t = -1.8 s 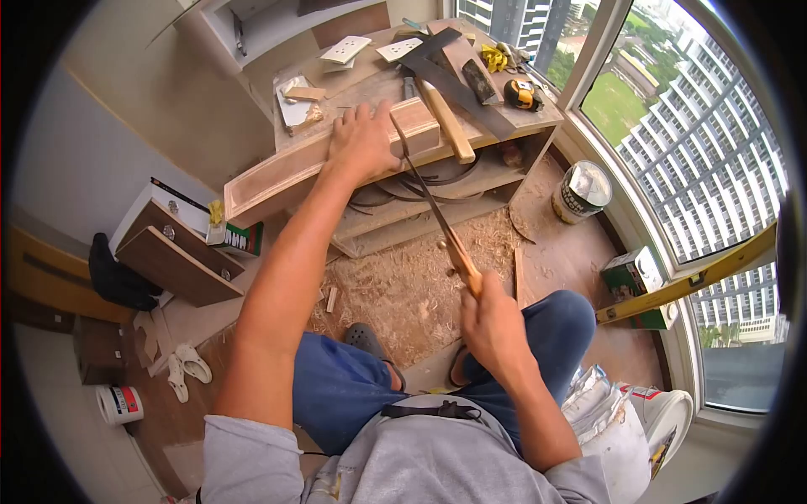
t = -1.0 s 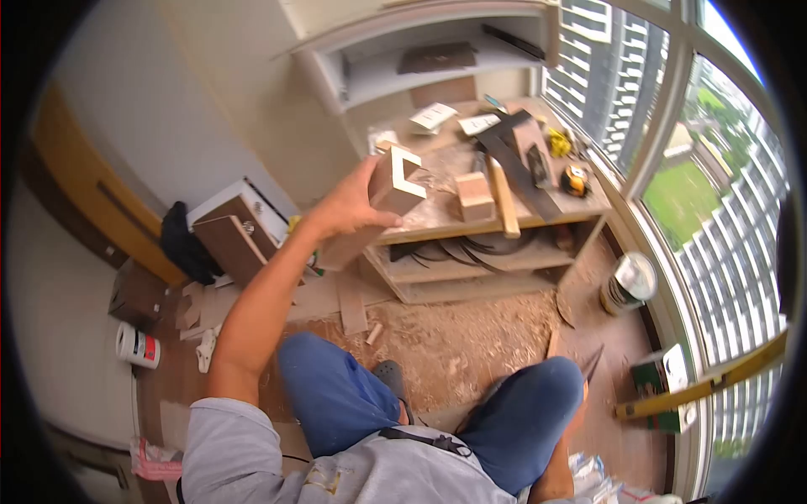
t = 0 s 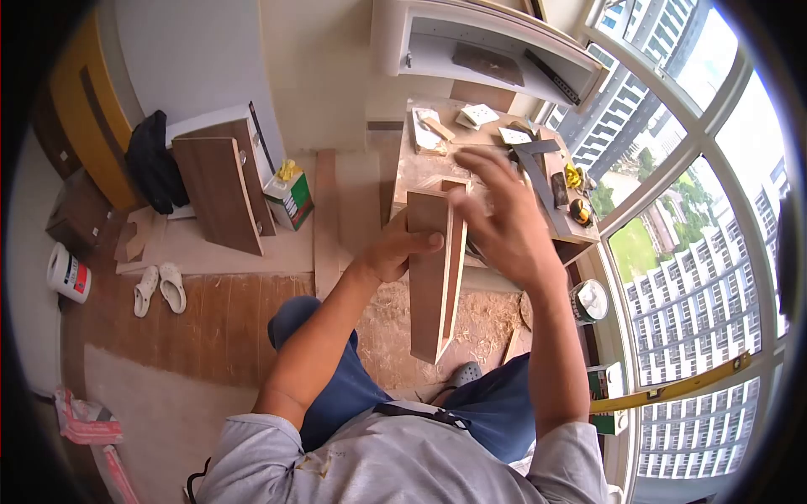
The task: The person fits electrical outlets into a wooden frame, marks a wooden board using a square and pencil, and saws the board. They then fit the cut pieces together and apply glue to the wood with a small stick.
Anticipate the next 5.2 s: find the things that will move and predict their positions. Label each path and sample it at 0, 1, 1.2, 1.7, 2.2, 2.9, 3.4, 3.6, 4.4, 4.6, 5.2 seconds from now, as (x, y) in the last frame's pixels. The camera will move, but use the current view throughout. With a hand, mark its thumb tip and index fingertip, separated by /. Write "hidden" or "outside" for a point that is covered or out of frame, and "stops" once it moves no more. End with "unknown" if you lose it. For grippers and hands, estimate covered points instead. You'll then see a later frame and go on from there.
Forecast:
long wooden channel frame: (435, 271) (399, 265) (403, 266) (398, 262) (386, 250) (383, 266) (412, 262) (425, 263) (450, 275) (436, 282) (394, 181)
short wooden channel offcut: (510, 198) (510, 198) (510, 198) (510, 198) (518, 183) (583, 323) hidden hidden hidden hidden hidden
left hand: (443, 237)/(452, 211) (383, 226)/(401, 210) (390, 226)/(405, 201) (414, 241)/(414, 214) (396, 214)/(383, 188) (421, 248)/(408, 219) (450, 255)/(427, 217) (465, 252)/(434, 216) (448, 264)/(445, 225) (445, 265)/(447, 252) (409, 141)/(406, 128)
right hand: (462, 190)/(464, 166) (510, 178)/(505, 181) (447, 184)/(434, 193) (463, 192)/(454, 215) (512, 181)/(529, 175) (582, 319)/(592, 321) (550, 340)/(554, 341) (607, 279)/(599, 273) (487, 237)/(483, 214) (476, 236)/(467, 222) (580, 231)/(573, 230)

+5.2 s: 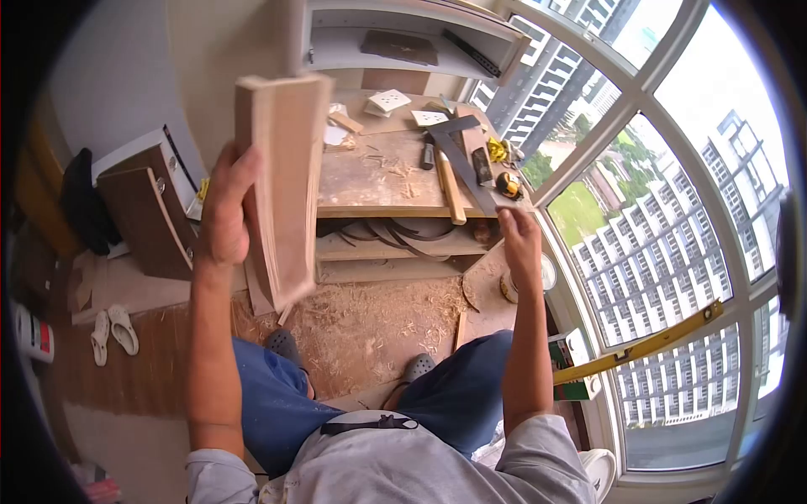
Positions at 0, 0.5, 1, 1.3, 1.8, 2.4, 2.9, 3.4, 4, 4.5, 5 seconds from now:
long wooden channel frame: (285, 189) (336, 179) (341, 187) (342, 184) (339, 181) (349, 187) stops
white electrical outlet: (430, 117) (430, 117) (430, 117) (434, 105) (441, 82) (313, 157) (312, 163) (299, 166) stops
white electrical outlet: (388, 100) (388, 100) (388, 100) (388, 100) (388, 100) (388, 100) (388, 100) (388, 100) (388, 100) (392, 91) (356, 170)
dark hand plane: (482, 166) (479, 159) (436, 110) stops
left hand: (264, 151)/(273, 134) (394, 204)/(394, 175) (383, 214)/(390, 184) (393, 205)/(385, 166) (251, 146)/(257, 156) (280, 156)/(285, 149) (277, 151)/(282, 150) (280, 154)/(282, 149) (286, 159)/(278, 150) (270, 155)/(271, 159) (279, 154)/(277, 158)
right hand: (503, 208)/(496, 208) (488, 157)/(489, 152) (453, 115)/(459, 114) (416, 118)/(423, 115) (455, 69)/(458, 72) (347, 148)/(340, 142) (319, 173)/(327, 157) (304, 178)/(309, 163) (364, 100)/(378, 108) (400, 94)/(400, 94) (371, 151)/(368, 153)

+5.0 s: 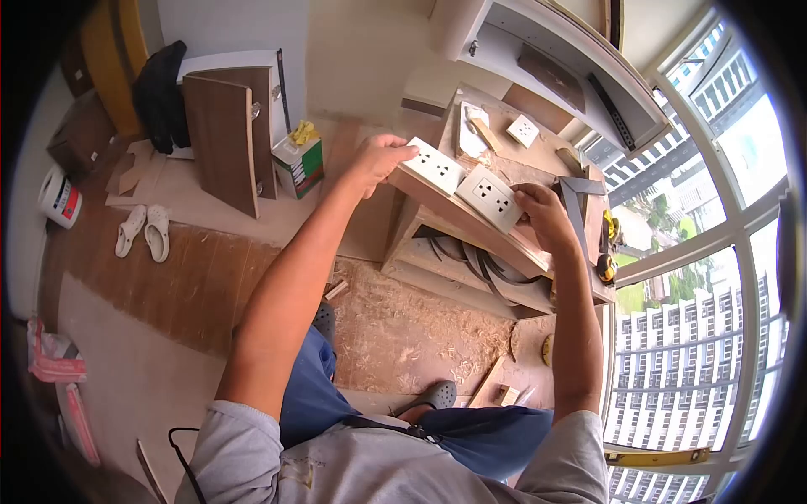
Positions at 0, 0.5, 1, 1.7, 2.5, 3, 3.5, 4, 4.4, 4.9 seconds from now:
long wooden channel frame: (474, 212) (472, 216) (469, 211) (474, 209) (462, 206) (475, 214) (475, 216) (481, 225) stops
white electrical outlet: (523, 130) (523, 130) (523, 130) (523, 130) (523, 130) (523, 131) (554, 149) (538, 243) stops
left hand: (420, 145)/(411, 145) (409, 142)/(410, 147) (415, 152)/(409, 145) (465, 220)/(484, 160) (473, 223)/(474, 191) (472, 218)/(486, 176) stops
right hand: (516, 189)/(508, 186) (513, 188)/(508, 189) (520, 197)/(523, 196) (511, 236)/(517, 211) (534, 119)/(531, 119) (531, 121)/(537, 134) (567, 156)/(565, 150) (556, 228)/(549, 225) (553, 230)/(548, 228) (561, 253)/(557, 259)

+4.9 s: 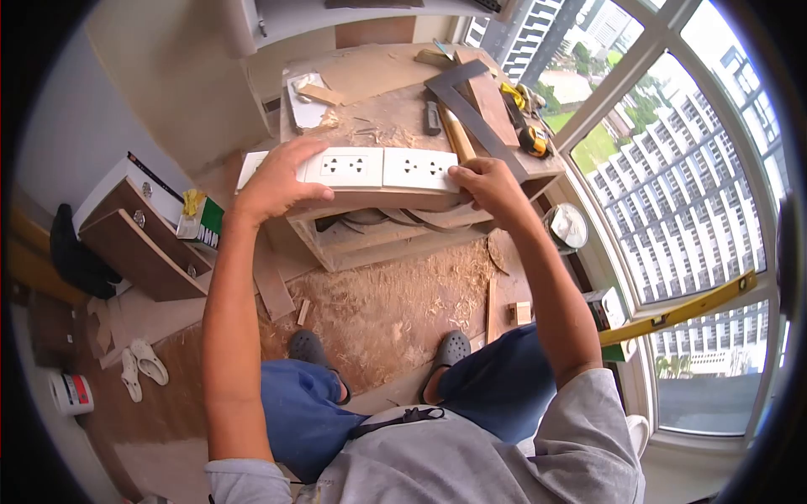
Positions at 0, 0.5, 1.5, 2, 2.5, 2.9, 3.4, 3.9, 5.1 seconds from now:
white electrical outlet: (262, 170) (295, 165) (273, 167) stops
left hand: (329, 193)/(321, 143) (310, 165)/(292, 121) (237, 175)/(239, 175) (235, 174)/(238, 175) (219, 179)/(223, 175) (239, 189)/(237, 171) (244, 185)/(244, 185) (211, 296)/(190, 262) (221, 349)/(208, 311)
right hand: (451, 163)/(456, 171) (449, 167)/(451, 173) (445, 163)/(441, 169) (445, 162)/(440, 168) (482, 172)/(474, 183) (456, 175)/(442, 180) (445, 192)/(447, 168) (487, 139)/(495, 129) (613, 310)/(610, 306)

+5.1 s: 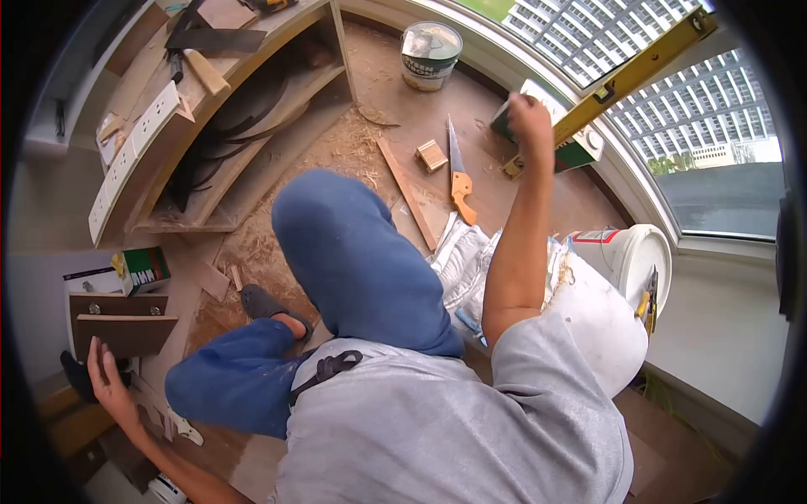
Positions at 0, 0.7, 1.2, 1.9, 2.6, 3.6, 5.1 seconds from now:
long narrow plywood strip: (407, 193) (405, 181) (427, 133) (192, 165) (188, 155) (181, 160) (196, 167)
left hand: (114, 354)/(98, 335) (137, 409)/(122, 410) (113, 304)/(87, 286) (165, 140)/(145, 100) (158, 123)/(146, 100) (159, 123)/(149, 96) (154, 136)/(154, 103)
right hand: (512, 95)/(511, 94) (409, 186)/(419, 180) (430, 146)/(430, 146) (203, 153)/(207, 134) (198, 160)/(199, 134) (190, 165)/(192, 132) (189, 169)/(190, 135)

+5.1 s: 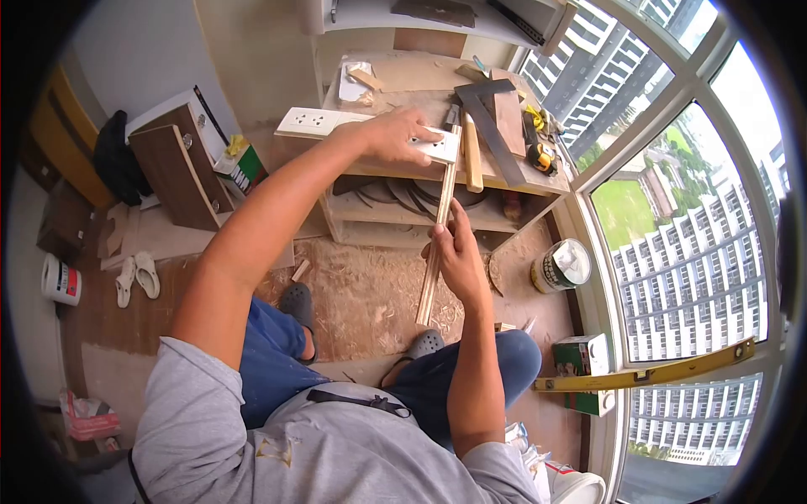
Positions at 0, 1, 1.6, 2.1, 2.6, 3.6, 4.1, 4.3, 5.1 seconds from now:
long narrow plywood strip: (440, 227) (444, 230) (555, 347) (518, 353) (523, 369) (523, 369) (523, 369) (523, 369) hidden
black metal carpenter's square: (487, 129) (487, 129) (487, 129) (487, 129) (487, 129) (487, 129) (487, 129) (484, 123) (465, 116)
flat brown wooden board: (508, 120) (508, 120) (508, 120) (508, 120) (508, 120) (508, 120) (511, 121) (508, 120) (578, 81)
left hand: (422, 158)/(440, 136) (414, 163)/(442, 132) (225, 141)/(226, 114) (161, 222)/(152, 197) (155, 228)/(145, 202) (245, 139)/(244, 147) (342, 182)/(338, 168) (322, 165)/(319, 151) (336, 178)/(322, 145)
right hand: (436, 223)/(449, 198) (449, 228)/(465, 205) (552, 361)/(562, 354) (516, 360)/(527, 356) (505, 341)/(523, 335) (566, 261)/(567, 259) (500, 100)/(512, 101) (492, 99)/(514, 94) (599, 69)/(576, 59)

